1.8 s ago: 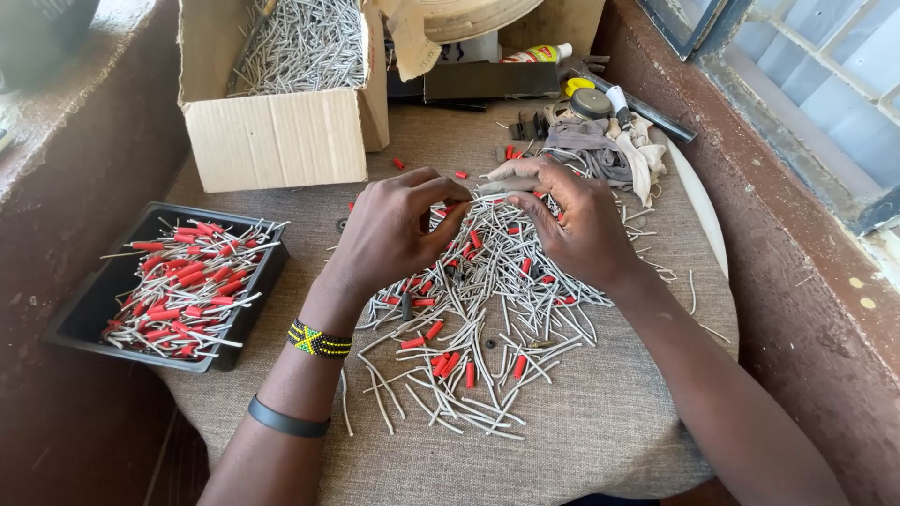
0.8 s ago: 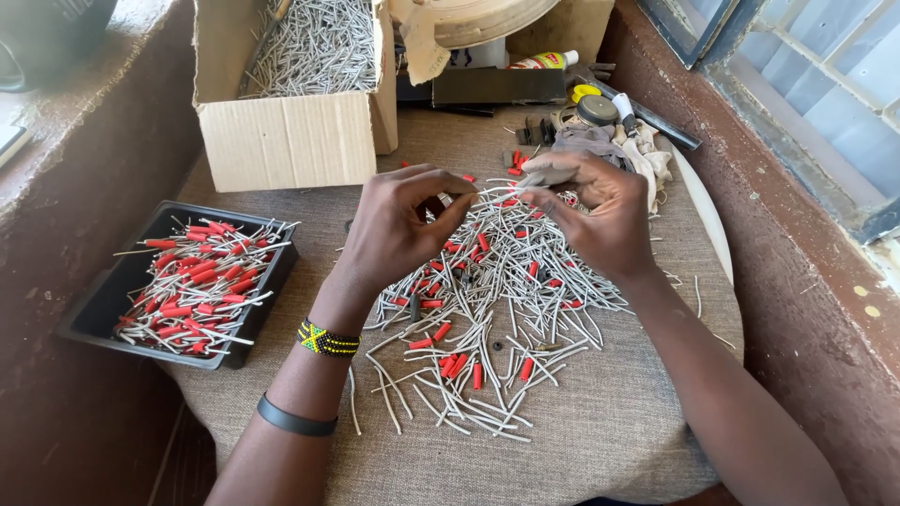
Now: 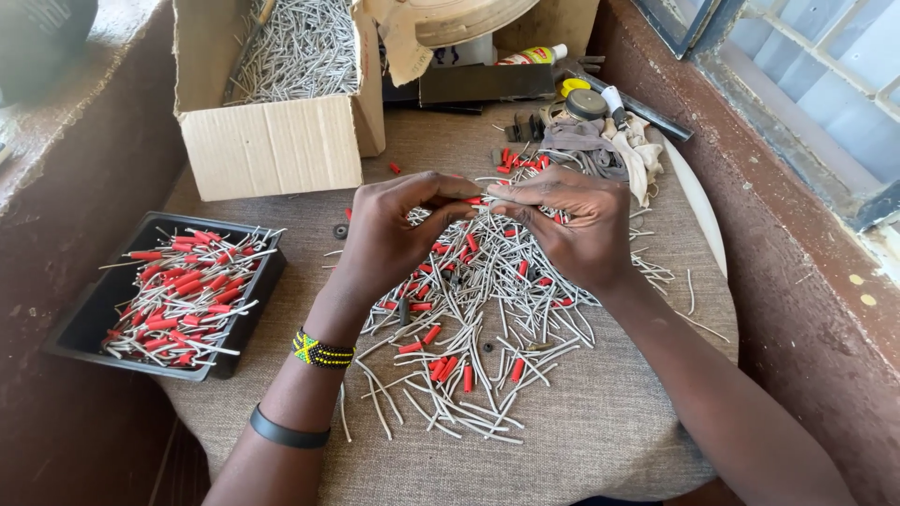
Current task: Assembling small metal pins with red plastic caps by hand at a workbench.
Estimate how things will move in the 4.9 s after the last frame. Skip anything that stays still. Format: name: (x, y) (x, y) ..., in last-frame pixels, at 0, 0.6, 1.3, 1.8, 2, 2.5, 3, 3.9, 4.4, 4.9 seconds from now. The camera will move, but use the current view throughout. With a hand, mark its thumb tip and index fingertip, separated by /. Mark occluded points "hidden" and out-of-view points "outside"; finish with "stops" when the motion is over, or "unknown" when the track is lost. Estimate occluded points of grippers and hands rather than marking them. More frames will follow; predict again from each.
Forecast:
red plastic cap: (474, 201) (482, 203) (481, 203) (480, 191) (474, 193) hidden hidden (396, 163) hidden hidden
grey metal pin: (492, 201) (499, 195) (495, 194) (495, 190) (489, 193) (486, 200) (483, 207) (423, 146) hidden hidden
left hand: (476, 207)/(482, 185) (472, 209)/(489, 190) (475, 207)/(484, 191) (470, 193)/(486, 183) (466, 192)/(480, 191) (466, 196)/(472, 202) (461, 209)/(470, 228) (401, 169)/(397, 160) (134, 270)/(150, 253) (448, 245)/(461, 241)
right hand: (501, 199)/(496, 201) (525, 182)/(525, 160) (512, 191)/(504, 189) (505, 187)/(500, 180) (506, 185)/(496, 187) (507, 199)/(496, 195) (506, 205)/(490, 209) (469, 261)/(464, 244) (486, 225)/(484, 207) (500, 196)/(493, 182)

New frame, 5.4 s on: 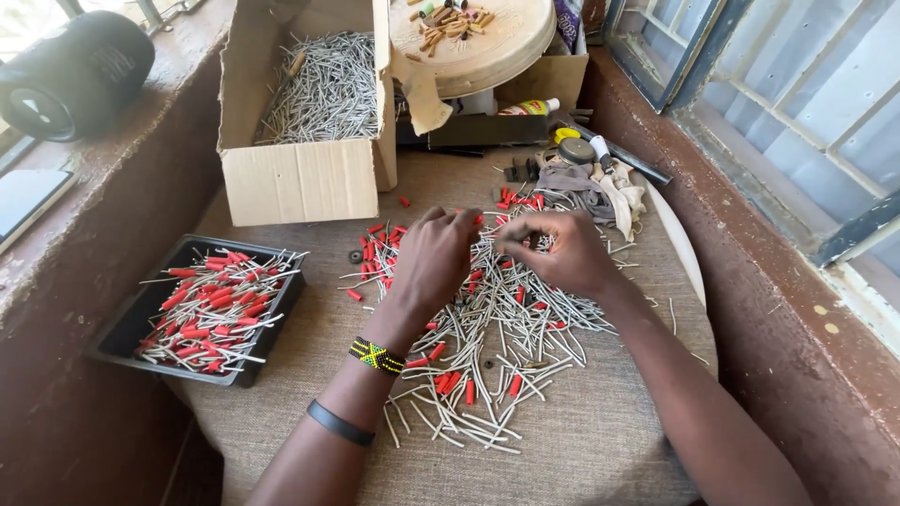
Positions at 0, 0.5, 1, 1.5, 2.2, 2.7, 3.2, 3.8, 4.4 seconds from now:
red plastic cap: (480, 221) (471, 222) (462, 216) (474, 222) (474, 225) (482, 234) (496, 233) (485, 224) (485, 226)
grey metal pin: hidden hidden hidden hidden hidden hidden (494, 224) (531, 205) (507, 213)
left hand: (474, 233)/(477, 222) (465, 231)/(464, 226) (459, 229)/(460, 223) (476, 228)/(483, 218) (476, 231)/(482, 218) (475, 239)/(486, 229) (499, 244)/(493, 236) (494, 232)/(498, 222) (493, 233)/(496, 223)
right hand: (499, 247)/(494, 239) (491, 313)/(491, 294) (488, 303)/(488, 290) (515, 220)/(514, 209) (520, 218)/(517, 213) (514, 226)/(507, 228) (522, 210)/(520, 212) (571, 195)/(551, 194) (547, 204)/(530, 204)

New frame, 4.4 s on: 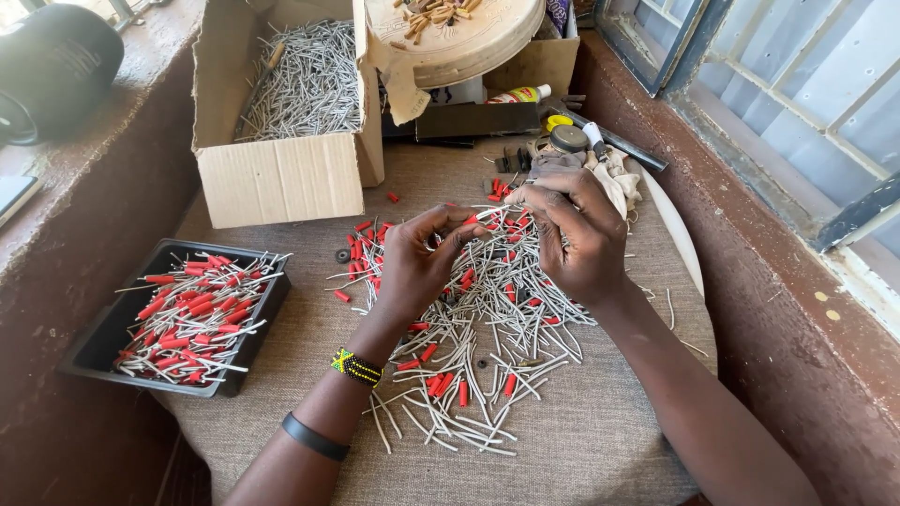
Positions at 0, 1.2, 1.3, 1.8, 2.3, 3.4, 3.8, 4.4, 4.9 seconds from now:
grey metal pin: (488, 212) hidden hidden (486, 215) (373, 169) hidden hidden hidden hidden
left hand: (480, 227)/(482, 216) (459, 228)/(459, 225) (459, 229)/(460, 229) (469, 233)/(473, 228) (391, 196)/(395, 187) (497, 268)/(500, 237) (477, 240)/(483, 223) (459, 221)/(462, 211) (451, 216)/(452, 207)
right hand: (533, 196)/(516, 196) (509, 208)/(501, 213) (509, 212)/(501, 213) (488, 215)/(483, 219) (516, 201)/(508, 226) (523, 210)/(505, 202) (526, 249)/(533, 220) (530, 275)/(523, 261) (499, 236)/(489, 236)

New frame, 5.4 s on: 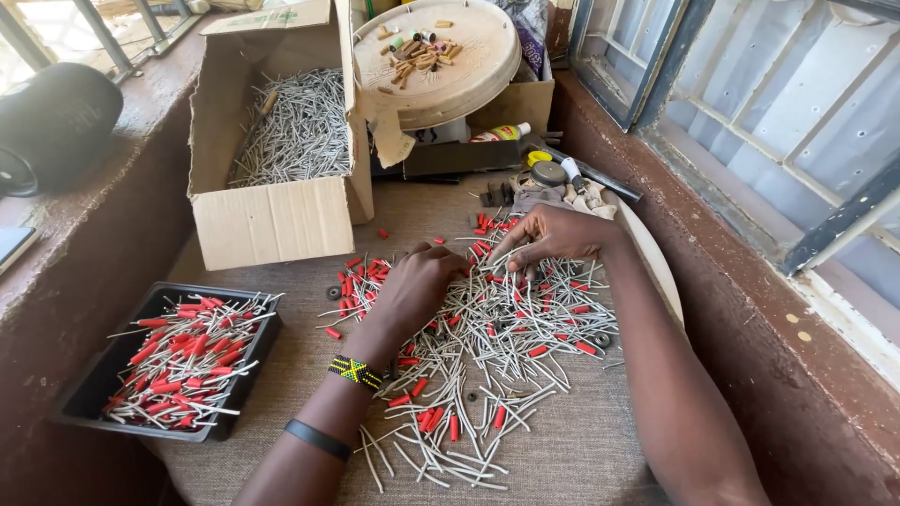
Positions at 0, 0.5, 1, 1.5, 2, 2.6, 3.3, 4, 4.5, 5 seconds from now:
red plastic cap: hidden (451, 254) (437, 245) (422, 236) (422, 237) (418, 234) (421, 237) (417, 235) (425, 239) (426, 240)
grey metal pin: (503, 257) (470, 240) (457, 233) (442, 225) (430, 231) (433, 228) (435, 229) (430, 225) (438, 232) (440, 233)
left hand: (459, 274)/(464, 275) (448, 247)/(447, 251) (422, 268)/(429, 260) (418, 241)/(419, 231) (421, 242)/(422, 232) (413, 238)/(416, 231) (418, 241)/(420, 231) (412, 238)/(417, 231) (421, 241)/(424, 233) (420, 241)/(426, 234)
right hand: (508, 269)/(494, 262) (481, 258)/(470, 247) (480, 264)/(453, 214) (458, 211)/(463, 189) (434, 225)/(437, 219) (476, 308)/(472, 293) (458, 225)/(453, 213) (463, 275)/(455, 272) (488, 334)/(486, 328) (472, 299)/(466, 300)

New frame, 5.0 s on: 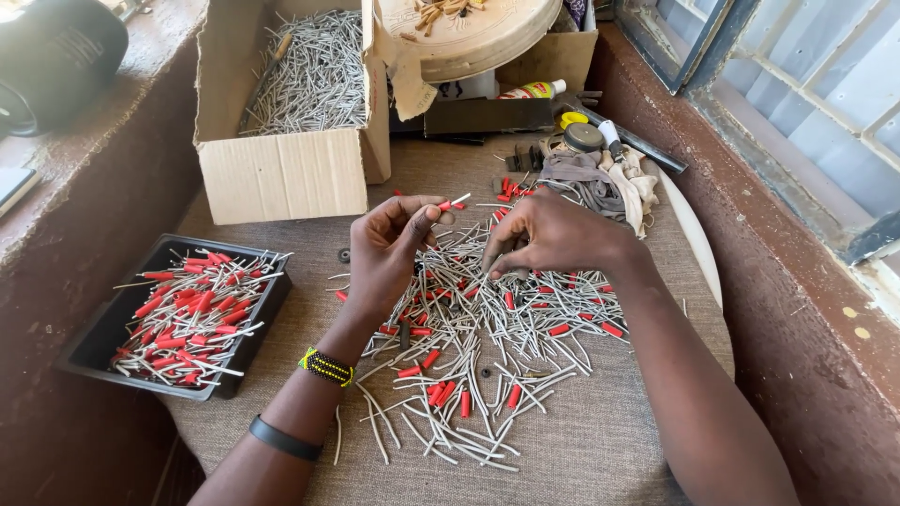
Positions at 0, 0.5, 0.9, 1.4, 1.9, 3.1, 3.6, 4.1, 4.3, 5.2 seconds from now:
red plastic cap: (444, 207) (441, 206) (443, 205) (431, 200) (424, 193) (429, 210) (391, 185) hidden hidden hidden
grey metal pin: (460, 200) (457, 197) (457, 195) (445, 189) (437, 182) (444, 206) (411, 181) hidden hidden hidden
grey metal pin: (485, 277) (471, 196) (472, 197) (451, 195) (447, 190) (453, 205) (427, 166) hidden hidden hidden
left hand: (438, 207)/(444, 200) (437, 206)/(441, 197) (440, 208)/(442, 200) (422, 203)/(428, 198) (417, 199)/(421, 187) (424, 209)/(431, 211) (399, 192)/(387, 180) (198, 302)/(189, 298) (241, 280)/(245, 274) (438, 264)/(441, 267)
right hand: (491, 273)/(484, 275) (487, 199)/(482, 188) (490, 185)/(478, 186) (479, 189)/(463, 190) (461, 188)/(457, 184) (465, 199)/(456, 198) (486, 183)/(480, 161) (477, 246)/(471, 236) (490, 303)/(452, 248) (495, 232)/(483, 231)

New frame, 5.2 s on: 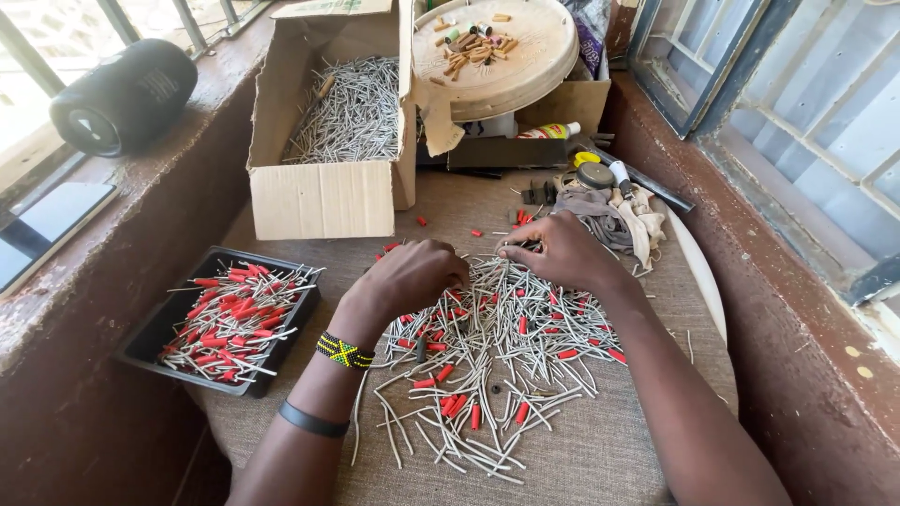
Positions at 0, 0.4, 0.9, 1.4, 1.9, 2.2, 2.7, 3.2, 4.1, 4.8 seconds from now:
red plastic cap: hidden hidden (473, 243) (476, 235) (484, 229) (471, 220) stops
grey metal pin: hidden (508, 228) (492, 226) (494, 224) (495, 222) (480, 209) stops
left hand: (457, 285)/(459, 288) (457, 302)/(462, 292) (474, 250)/(467, 241) (475, 241)/(474, 234) (482, 235)/(481, 230) (469, 226)/(465, 220) (473, 227)/(472, 220) (474, 224)/(472, 220) (470, 220)/(466, 209) (473, 222)/(470, 211)
right hand: (511, 257)/(499, 256) (513, 236)/(501, 230) (505, 223)/(501, 213) (506, 217)/(503, 212) (494, 227)/(492, 215) (495, 237)/(492, 223) (494, 284)/(496, 279) (506, 220)/(501, 212) (507, 209)/(497, 217) (503, 205)/(492, 216)

